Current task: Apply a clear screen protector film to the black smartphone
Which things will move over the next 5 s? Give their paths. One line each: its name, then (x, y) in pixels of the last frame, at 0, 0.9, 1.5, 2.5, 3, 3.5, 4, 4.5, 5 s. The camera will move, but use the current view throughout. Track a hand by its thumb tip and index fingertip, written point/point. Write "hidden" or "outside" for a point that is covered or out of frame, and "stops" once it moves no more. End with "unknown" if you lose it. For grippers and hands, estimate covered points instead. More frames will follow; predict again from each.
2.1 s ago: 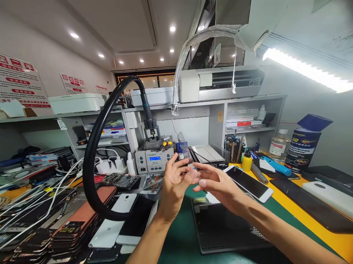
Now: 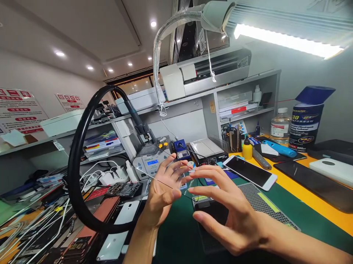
clear screen protector: (168, 181) (174, 181) (185, 173) (184, 175) (203, 177) (213, 192) (220, 202) (222, 205) (225, 207)
left hand: (180, 190)/(176, 154) (186, 197)/(181, 157) (179, 175)/(167, 158) (155, 166)/(157, 163) (162, 170)/(166, 171) (190, 210)/(191, 179) (197, 219)/(196, 185) (196, 221)/(195, 190) (198, 226)/(198, 194)
right hand: (200, 215)/(189, 195) (195, 202)/(192, 167) (201, 182)/(203, 158) (200, 184)/(200, 160) (223, 188)/(218, 156) (243, 202)/(222, 166) (250, 208)/(226, 175) (254, 208)/(230, 179) (259, 213)/(235, 184)

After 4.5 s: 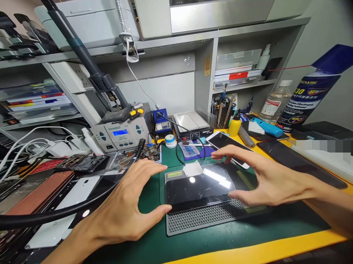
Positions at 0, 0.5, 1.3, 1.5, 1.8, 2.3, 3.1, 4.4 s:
left hand: (163, 203)/(167, 169) (165, 207)/(170, 173) (168, 214)/(173, 173) (169, 216)/(173, 173) (169, 215)/(173, 173) (168, 214)/(173, 173) (165, 212)/(173, 174) (163, 213)/(173, 175)

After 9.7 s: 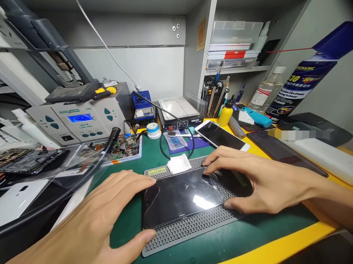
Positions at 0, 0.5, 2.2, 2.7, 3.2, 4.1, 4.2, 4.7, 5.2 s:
left hand: (143, 224)/(153, 185) (143, 222)/(153, 183) (143, 231)/(153, 184) (143, 231)/(153, 184) (144, 229)/(153, 183) (143, 225)/(154, 182) (143, 225)/(154, 183) (140, 223)/(150, 190) (136, 223)/(150, 194)

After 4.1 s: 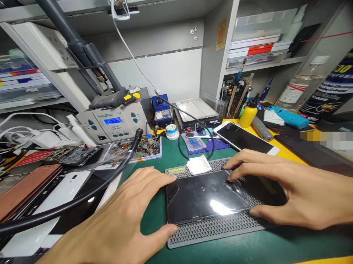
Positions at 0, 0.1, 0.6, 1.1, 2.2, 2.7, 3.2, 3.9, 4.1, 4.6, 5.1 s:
left hand: (168, 219)/(177, 180) (168, 218)/(177, 181) (164, 216)/(173, 187) (161, 217)/(172, 191) (169, 237)/(181, 190) (167, 230)/(174, 181) (169, 236)/(177, 190) (176, 239)/(176, 177) (174, 240)/(177, 188) (178, 241)/(185, 186) (178, 232)/(185, 176)
right hand: (258, 211)/(232, 181) (259, 211)/(233, 182) (262, 215)/(235, 184) (262, 215)/(236, 185) (253, 181)/(237, 169) unknown

